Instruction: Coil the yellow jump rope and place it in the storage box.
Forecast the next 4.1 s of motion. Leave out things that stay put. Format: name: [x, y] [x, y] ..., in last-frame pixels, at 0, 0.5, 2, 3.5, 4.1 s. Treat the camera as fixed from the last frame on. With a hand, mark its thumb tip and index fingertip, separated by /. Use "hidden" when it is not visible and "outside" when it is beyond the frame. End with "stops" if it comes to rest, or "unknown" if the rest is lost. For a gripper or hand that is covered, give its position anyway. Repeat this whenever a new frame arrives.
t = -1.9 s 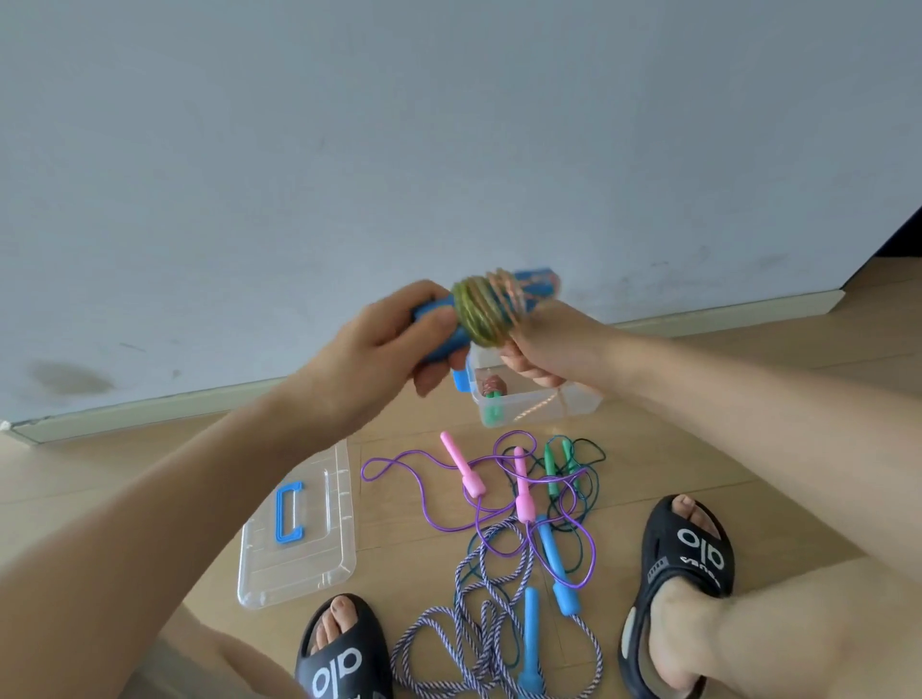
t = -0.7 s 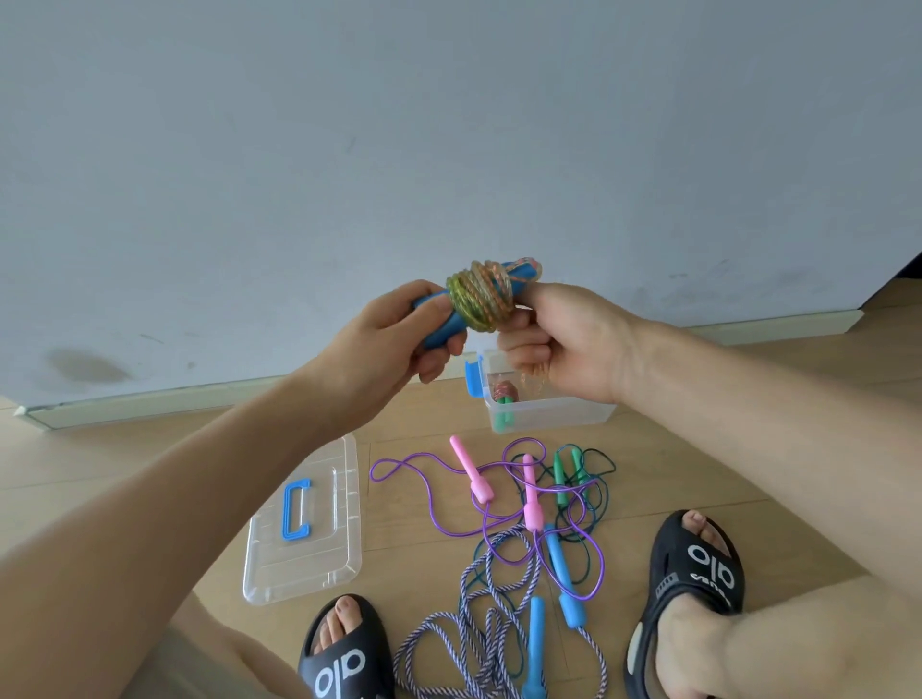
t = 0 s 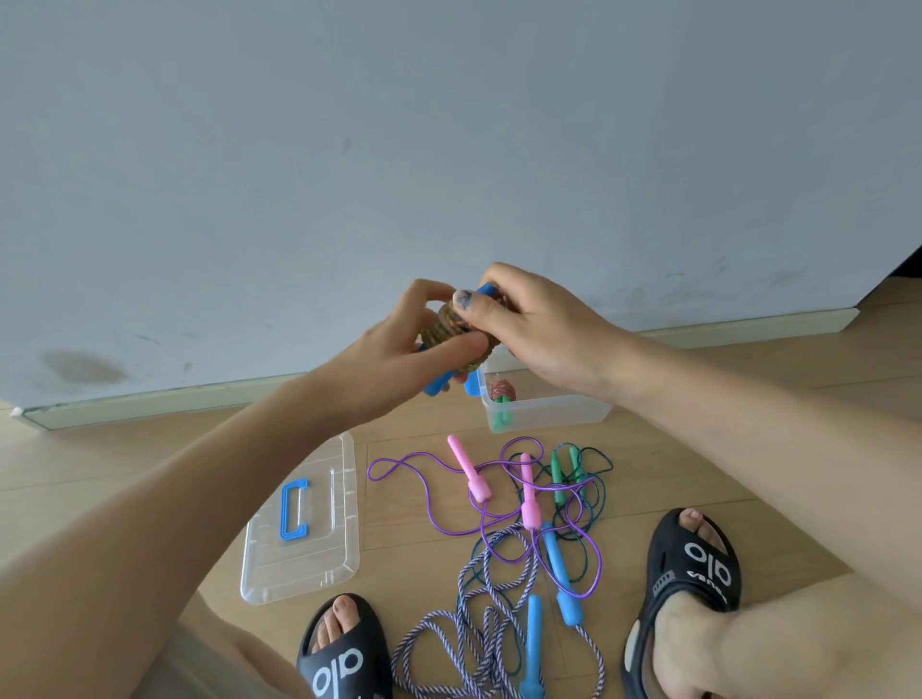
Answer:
yellow jump rope with blue handles: [457, 330] [449, 321] [440, 295] [456, 308] [466, 320]
left hand: [487, 342]/[467, 319] [478, 315]/[464, 325] [443, 256]/[473, 296] [473, 278]/[474, 302] [493, 329]/[462, 317]
right hand: [457, 292]/[496, 320] [478, 289]/[467, 324] [509, 251]/[499, 247] [511, 253]/[490, 264] [492, 292]/[508, 301]

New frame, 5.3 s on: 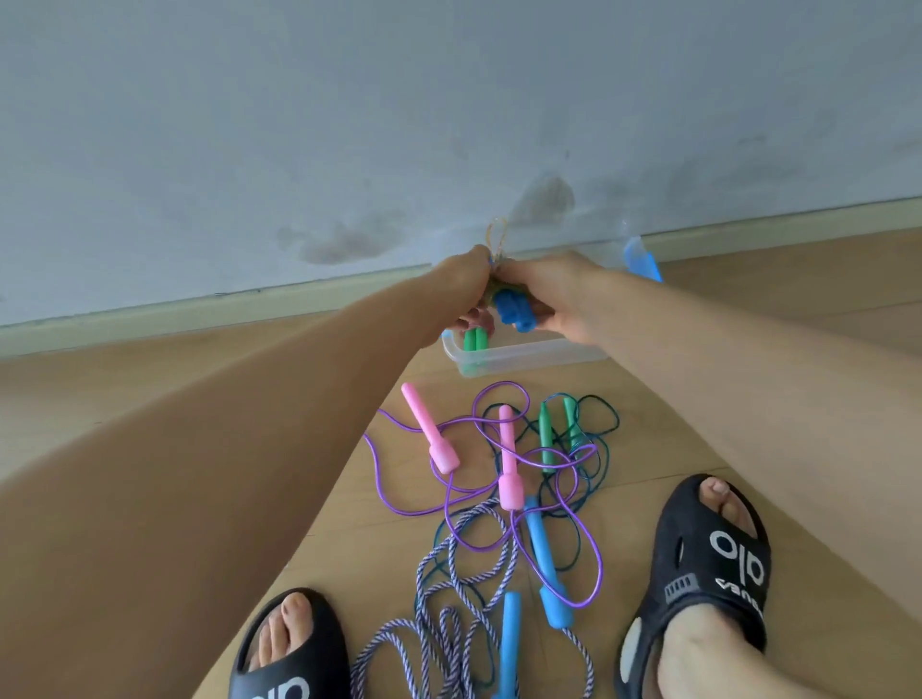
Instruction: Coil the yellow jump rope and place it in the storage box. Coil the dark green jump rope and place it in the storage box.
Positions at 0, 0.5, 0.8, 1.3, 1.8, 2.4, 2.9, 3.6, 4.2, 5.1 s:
yellow jump rope with blue handles: [507, 298] [508, 322] stops
dark green jump rope with green handles: [562, 447] [562, 447] [562, 447] [562, 447] [564, 443] [563, 437] [595, 421] [379, 336] [375, 398] [457, 467]
purple jump rope with pink handles: [480, 471] [480, 471] [480, 471] [480, 471] [489, 471] [488, 471] [441, 601] stops
left hand: [476, 258]/[489, 289] [503, 279]/[510, 301] [506, 283]/[510, 307] [519, 342]/[508, 354] [523, 466]/[538, 440] [487, 496]/[493, 460] [598, 499]/[601, 385] [261, 100]/[101, 220] [267, 342]/[300, 362] [360, 250]/[346, 369]
right hand: [490, 275]/[496, 286] [516, 316]/[517, 311] [521, 316]/[518, 314] [582, 312]/[586, 308] [567, 425]/[587, 416] [550, 425]/[564, 425] [524, 356]/[548, 345] [466, 305]/[497, 314] [422, 201]/[448, 230] unknown

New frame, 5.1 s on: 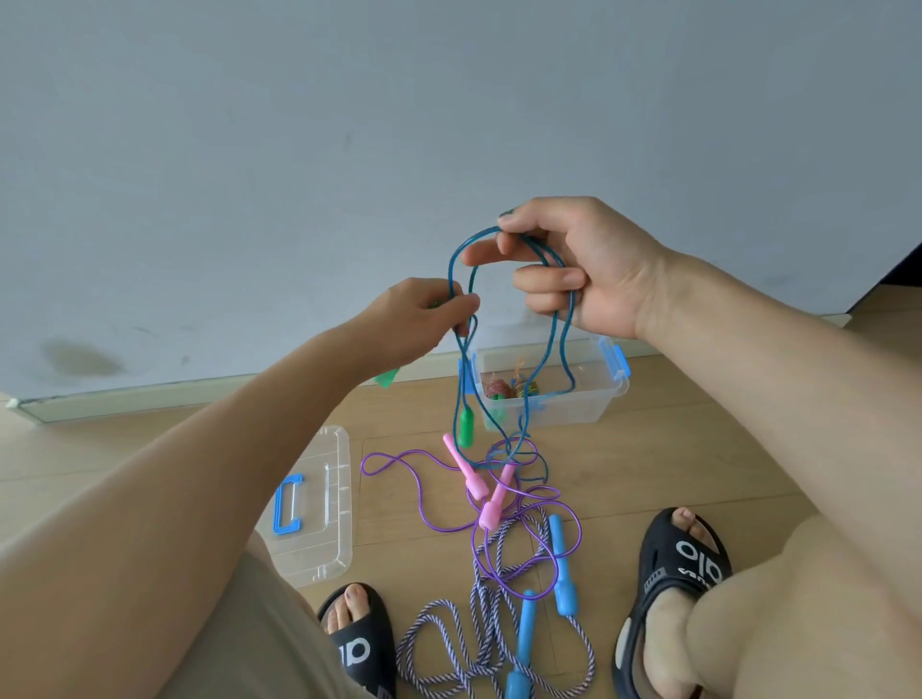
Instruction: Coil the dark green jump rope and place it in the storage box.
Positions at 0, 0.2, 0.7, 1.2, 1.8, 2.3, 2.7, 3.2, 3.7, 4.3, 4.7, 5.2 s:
dark green jump rope with green handles: [504, 343] [493, 342] [512, 351] [497, 372] [522, 379] [454, 380] [481, 367] [477, 362] [487, 356] [485, 331] [477, 316] [471, 299]
left hand: [474, 296]/[464, 335] [452, 256]/[429, 300] [451, 364]/[460, 346] [472, 326]/[466, 341] [430, 356]/[404, 350] [476, 317]/[443, 347] [443, 367]/[437, 352] [443, 353]/[414, 357] [452, 385]/[417, 363] [440, 335]/[405, 340] [462, 326]/[418, 337] [457, 304]/[413, 339]
right hand: [504, 229]/[517, 244] [522, 256]/[527, 280] [549, 288]/[508, 271] [525, 287]/[484, 283] [609, 310]/[593, 319] [478, 368]/[454, 323] [474, 358]/[483, 354] [529, 380]/[515, 365] [454, 325]/[474, 350] [479, 286]/[495, 318] [476, 278]/[489, 304] [485, 262]/[492, 287]

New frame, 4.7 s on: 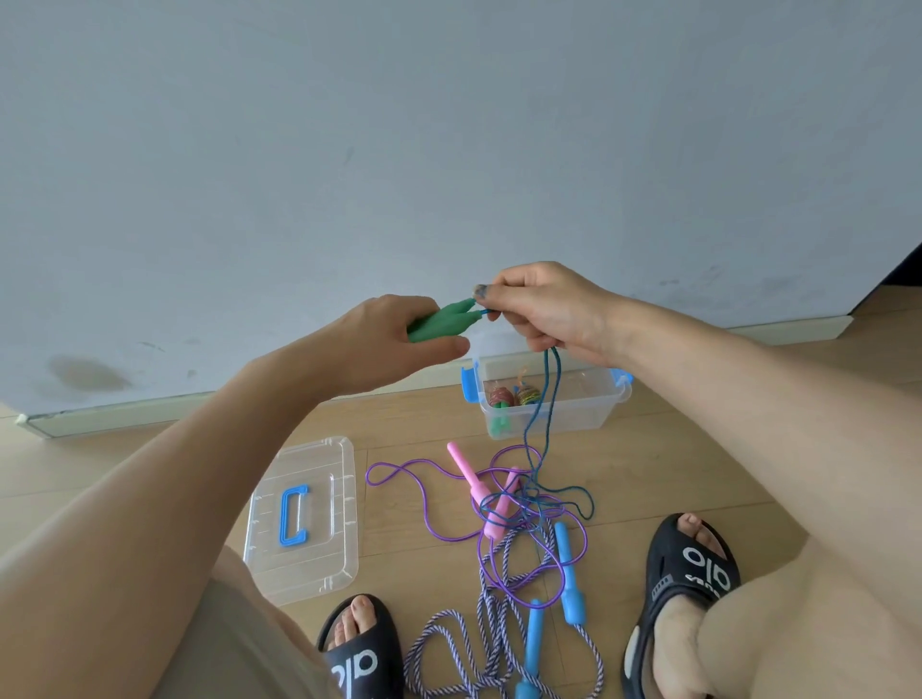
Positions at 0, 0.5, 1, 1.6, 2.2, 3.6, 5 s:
dark green jump rope with green handles: [478, 329] [472, 312] [429, 294] [469, 353] [469, 281] [484, 374] [476, 368]
left hand: [464, 338]/[420, 349] [458, 317]/[416, 351] [430, 319]/[419, 329] [485, 364]/[440, 348] [473, 273]/[457, 338] [501, 386]/[455, 400] [470, 384]/[445, 380]
right hand: [476, 291]/[490, 316] [485, 274]/[493, 299] [496, 331]/[476, 333] [483, 354]/[488, 376] [480, 300]/[493, 338] [441, 341]/[485, 356] [425, 323]/[491, 348]

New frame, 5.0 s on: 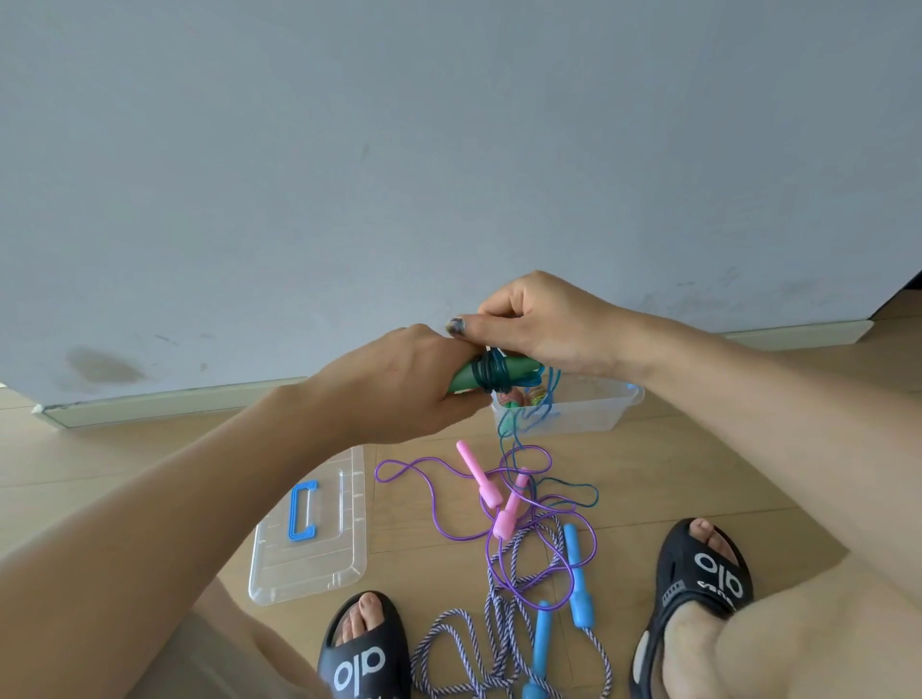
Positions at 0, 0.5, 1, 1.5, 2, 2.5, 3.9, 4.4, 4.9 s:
dark green jump rope with green handles: [494, 370] [387, 262] [497, 375] [508, 342] [454, 289] [457, 328] [522, 382] [449, 290] [491, 371]
left hand: [487, 387]/[462, 382] [398, 333]/[383, 317] [451, 402]/[441, 405] [490, 381]/[494, 384] [443, 304]/[421, 334] [446, 350]/[428, 347] [489, 395]/[471, 383] [433, 322]/[413, 329] [465, 386]/[441, 379]
right hand: [444, 325]/[510, 351] [474, 330]/[506, 388] [449, 314]/[517, 320] [479, 312]/[531, 331] [484, 321]/[523, 364] [462, 333]/[513, 354] [462, 311]/[533, 330] [497, 328]/[539, 359] [460, 306]/[535, 320]

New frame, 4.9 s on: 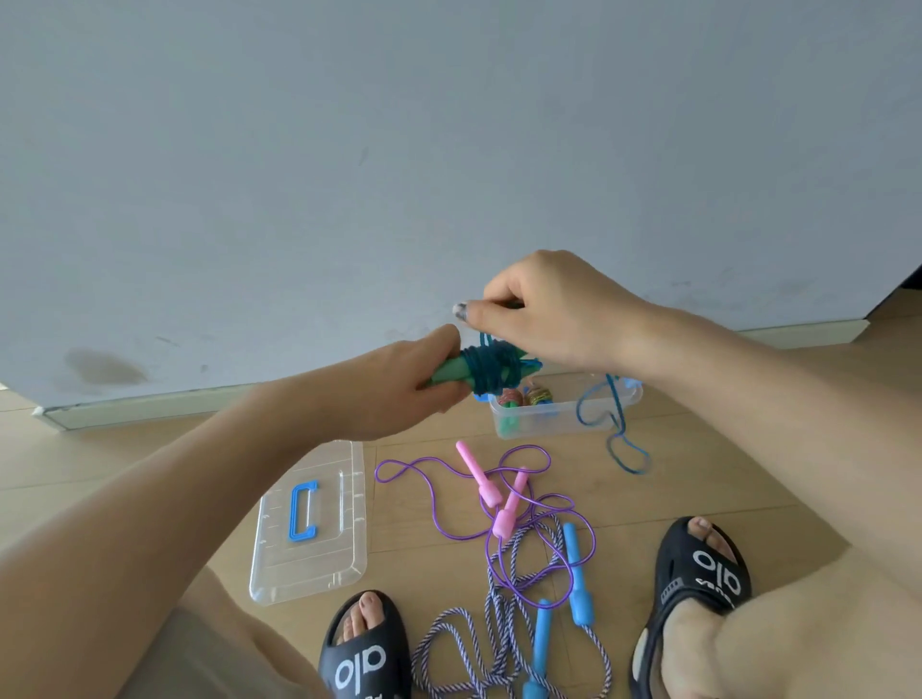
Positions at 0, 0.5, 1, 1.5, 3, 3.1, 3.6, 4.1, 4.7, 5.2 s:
dark green jump rope with green handles: [490, 368] [532, 343] [462, 324] [529, 376] [507, 377] [495, 376] [482, 363] [448, 312] [464, 305] [486, 286]
left hand: [464, 383]/[440, 376] [498, 375]/[474, 379] [439, 345]/[418, 345] [494, 396]/[475, 394] [472, 387]/[463, 365] [486, 405]/[457, 359] [508, 366]/[474, 347] [447, 260]/[483, 291] [467, 282]/[474, 310] [468, 266]/[480, 298]
right hand: [459, 304]/[532, 317] [512, 354]/[532, 363] [488, 276]/[555, 302] [479, 341]/[527, 365] [493, 346]/[514, 397] [481, 343]/[500, 391] [476, 336]/[501, 397] [501, 303]/[501, 332] [508, 322]/[464, 335] [509, 286]/[490, 311]

